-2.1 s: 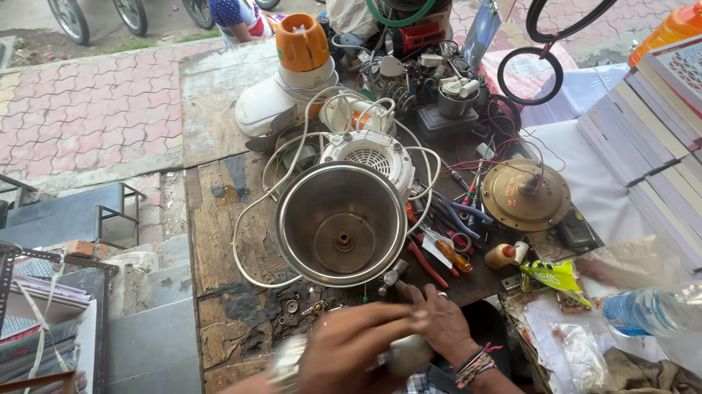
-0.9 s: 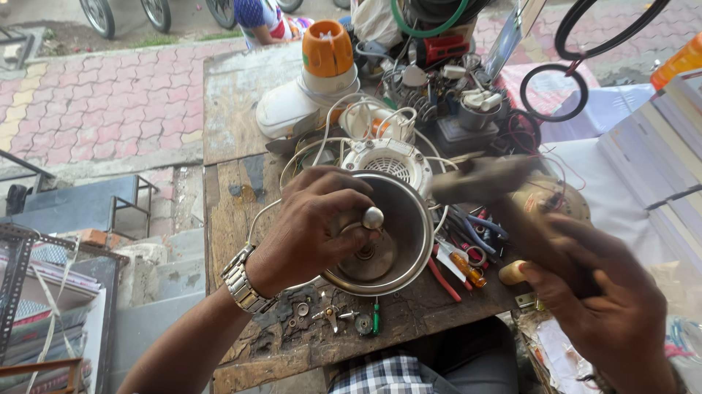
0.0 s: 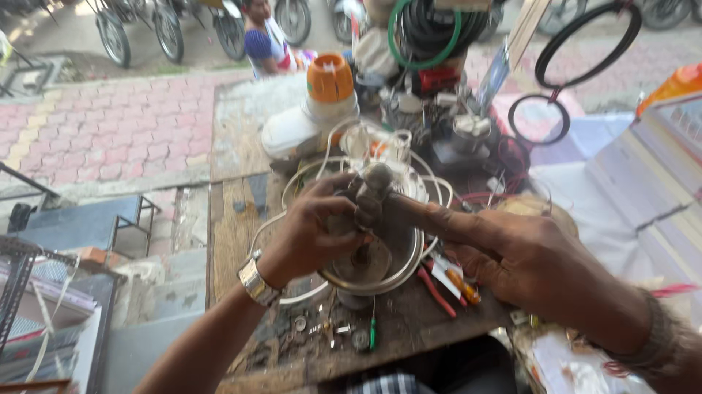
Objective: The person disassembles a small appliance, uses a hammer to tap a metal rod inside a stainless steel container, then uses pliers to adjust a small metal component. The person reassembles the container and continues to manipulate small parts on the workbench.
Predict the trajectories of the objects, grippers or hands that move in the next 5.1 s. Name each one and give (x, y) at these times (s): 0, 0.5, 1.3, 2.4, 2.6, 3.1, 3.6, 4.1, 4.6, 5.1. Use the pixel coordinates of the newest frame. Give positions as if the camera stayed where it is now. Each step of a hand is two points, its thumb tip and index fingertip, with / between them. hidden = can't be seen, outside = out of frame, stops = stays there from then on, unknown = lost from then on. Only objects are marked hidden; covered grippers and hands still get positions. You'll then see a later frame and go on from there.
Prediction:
stainless steel mixer jar with purple base: (371, 243) (371, 243) (371, 243) (371, 243) (371, 243) (305, 200) (287, 197) (314, 215) (438, 319) (502, 327)
ball-peen hammer with wooden handle: (408, 210) (416, 186) (435, 165) (542, 217) (546, 240) (534, 244) (553, 241) (500, 254) (465, 220) (447, 219)
metal punch rod: (364, 224) (361, 219) (361, 219) (322, 213) (234, 321) (225, 233) (267, 258) (219, 266) (401, 379) (441, 320)
left hand: (363, 237)/(364, 216) (363, 237)/(361, 216) (356, 238)/(359, 216) (320, 231)/(317, 197) (306, 276)/(288, 257) (249, 229)/(249, 226) (244, 207)/(257, 215) (255, 256)/(248, 244) (408, 371)/(413, 357) (445, 321)/(447, 299)
right hand: (470, 238)/(441, 202) (474, 235)/(455, 185) (472, 215)/(465, 167) (563, 276)/(583, 240) (561, 293)/(573, 264) (545, 284)/(556, 258) (564, 282)/(572, 257) (509, 289)/(516, 267) (468, 226)/(461, 209) (538, 339)/(543, 317)

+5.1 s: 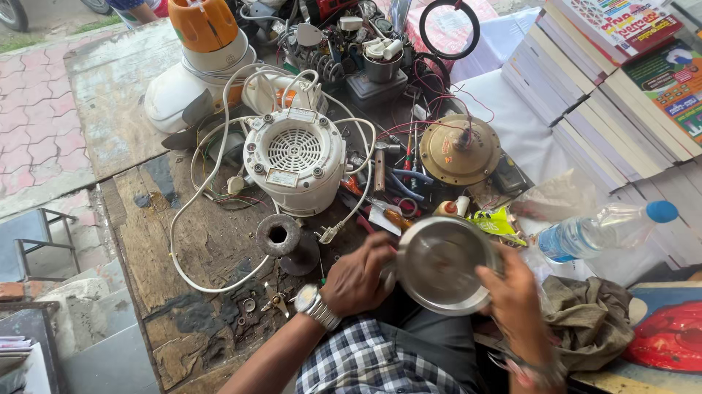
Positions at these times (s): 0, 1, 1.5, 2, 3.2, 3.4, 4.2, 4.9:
stainless steel mixer jar with purple base: (446, 265) (375, 252) (379, 252) (374, 249) (403, 247) (366, 251) stops
T-handle socket wrench: hidden hidden hidden hidden hidden hidden (419, 129) (397, 180)
left hand: (391, 275)/(390, 254) (345, 250)/(362, 245) (345, 245)/(341, 223) (382, 272)/(356, 237) (353, 290)/(344, 281) (346, 299)/(347, 294) (349, 298)/(322, 263) (365, 301)/(352, 274)
right hand: (480, 266)/(483, 244) (411, 256)/(414, 230) (422, 269)/(435, 237) (415, 262)/(412, 245) (389, 285)/(378, 252) (359, 297)/(341, 273) (405, 145)/(404, 143) (406, 195)/(410, 186)

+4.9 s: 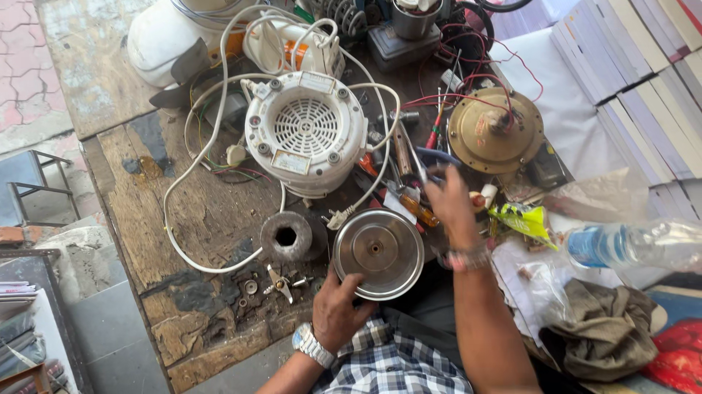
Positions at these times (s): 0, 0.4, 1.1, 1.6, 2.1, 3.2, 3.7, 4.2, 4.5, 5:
stainless steel mixer jar with purple base: (377, 255) (332, 330) (229, 230) (218, 236) stops
T-handle socket wrench: (419, 166) (422, 249) (375, 275) stops
small metal mixer blade: (280, 285) (280, 285) (280, 285) (280, 285) (284, 283) (321, 285) (338, 259) (340, 252) (342, 255) (345, 251)
red-handled pliers: (386, 219) (386, 219) (386, 219) (386, 219) (386, 219) (396, 228) (419, 292) (390, 321) (386, 329) (392, 337)
left hand: (375, 303)/(362, 273) (322, 373)/(297, 340) (254, 259)/(223, 248) (279, 294)/(261, 282) (284, 288)/(267, 280) (323, 294)/(320, 274) (340, 270)/(337, 252) (332, 262)/(335, 247) (332, 263)/(336, 250) (330, 257)/(338, 243)
right hand: (427, 184)/(432, 173) (421, 272)/(423, 262) (388, 299)/(388, 281) (346, 307)/(343, 292) (391, 261)/(392, 251) (399, 225)/(400, 228) (419, 295)/(415, 271) (439, 311)/(411, 280) (435, 312)/(407, 280) (421, 327)/(397, 292)

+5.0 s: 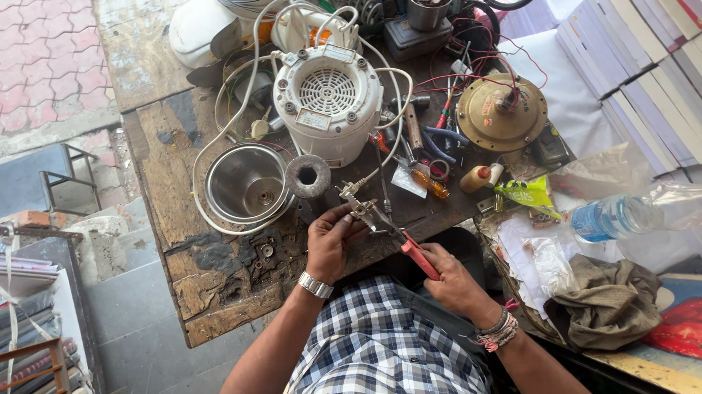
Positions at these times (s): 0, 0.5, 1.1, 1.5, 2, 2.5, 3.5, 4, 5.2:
small metal mixer blade: (361, 209) (351, 215) (365, 230) (374, 222) (373, 220) hidden hidden hidden hidden
red-handled pliers: (406, 243) (430, 236) (445, 210) (452, 229) stops
neon yellow-green packet: (526, 194) (526, 194) (526, 194) (527, 196) (419, 220) (364, 216) (367, 231) (364, 229) (372, 230)
left hand: (347, 214)/(354, 203) (338, 222)/(345, 212) (354, 233)/(358, 228) (363, 229)/(367, 223) (359, 216)/(361, 208) (332, 210)/(347, 212) (336, 216)/(348, 218) (336, 220)/(352, 224) (353, 233)/(349, 219)
right hand: (430, 281)/(408, 249) (437, 265)/(420, 244) (450, 228)/(453, 215) (534, 208)/(548, 194) (437, 225)/(439, 221) (390, 233)/(387, 223) (388, 252)/(370, 225) (384, 231)/(378, 206) (391, 222)/(383, 217)

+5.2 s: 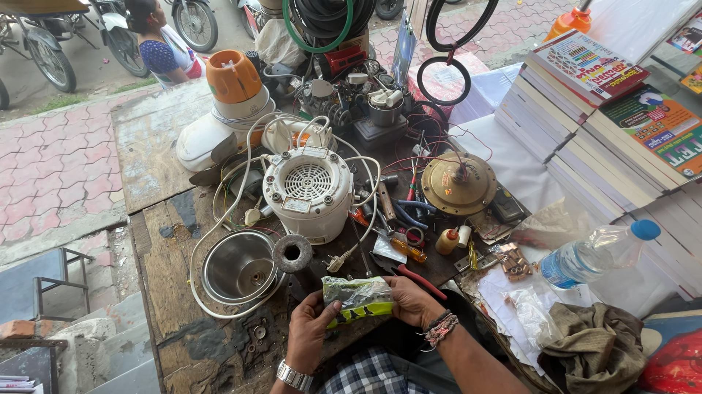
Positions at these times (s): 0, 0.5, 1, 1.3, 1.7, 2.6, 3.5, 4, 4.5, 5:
neon yellow-green packet: (358, 299) (350, 302) (352, 299) (349, 297) (343, 298) (342, 298) (367, 289) (509, 257) (500, 257) (500, 257)
small dark washer: hidden hidden hidden hidden (392, 263) (387, 247) hidden hidden hidden hidden
left hand: (338, 302)/(335, 289) (331, 298)/(334, 293) (326, 297)/(340, 297) (323, 294)/(339, 297) (318, 293)/(339, 294) (316, 295)/(334, 293) (332, 291)/(350, 284) (351, 298)/(354, 296) (358, 306)/(349, 293) (363, 295)/(356, 287)
right hand: (376, 289)/(368, 286) (369, 296)/(364, 289) (368, 293)/(365, 269) (382, 278)/(376, 269) (398, 265)/(391, 255) (402, 242)/(387, 246) (377, 313)/(384, 281) (520, 266)/(518, 266) (458, 300)/(449, 291) (392, 295)/(389, 285)

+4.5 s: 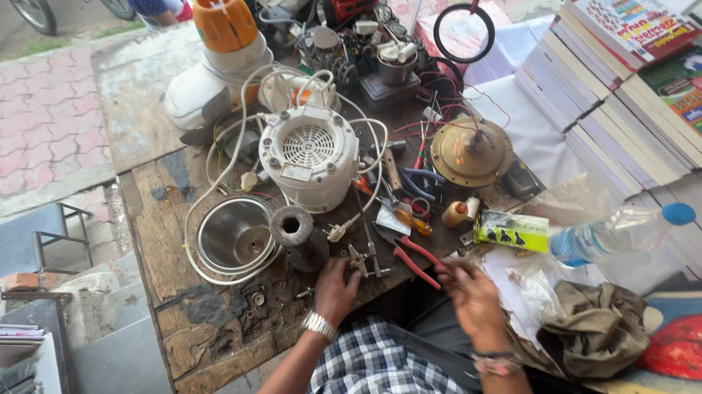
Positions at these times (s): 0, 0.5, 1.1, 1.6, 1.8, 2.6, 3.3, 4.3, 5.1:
small metal mixer blade: (358, 260) (361, 257) (365, 246) (368, 230) (367, 231) (368, 235) (361, 237) stops
red-handled pliers: (410, 256) (410, 256) (410, 256) (410, 256) (410, 256) (410, 256) (402, 246) (393, 279) (390, 284)
left hand: (359, 274)/(350, 260) (364, 263)/(357, 255) (369, 253)/(354, 230) (356, 237)/(365, 226) (357, 236)/(366, 225) (361, 244)/(367, 232) (350, 244)/(358, 232) (351, 233)/(353, 227) (353, 235)/(355, 231)
right hand: (461, 273)/(453, 264) (394, 266)/(392, 255) (382, 255)/(377, 246) (383, 238)/(378, 225) (385, 235)/(385, 220) (376, 246)/(377, 232) (406, 275)/(415, 249) (406, 317)/(395, 293) (402, 320)/(395, 302)

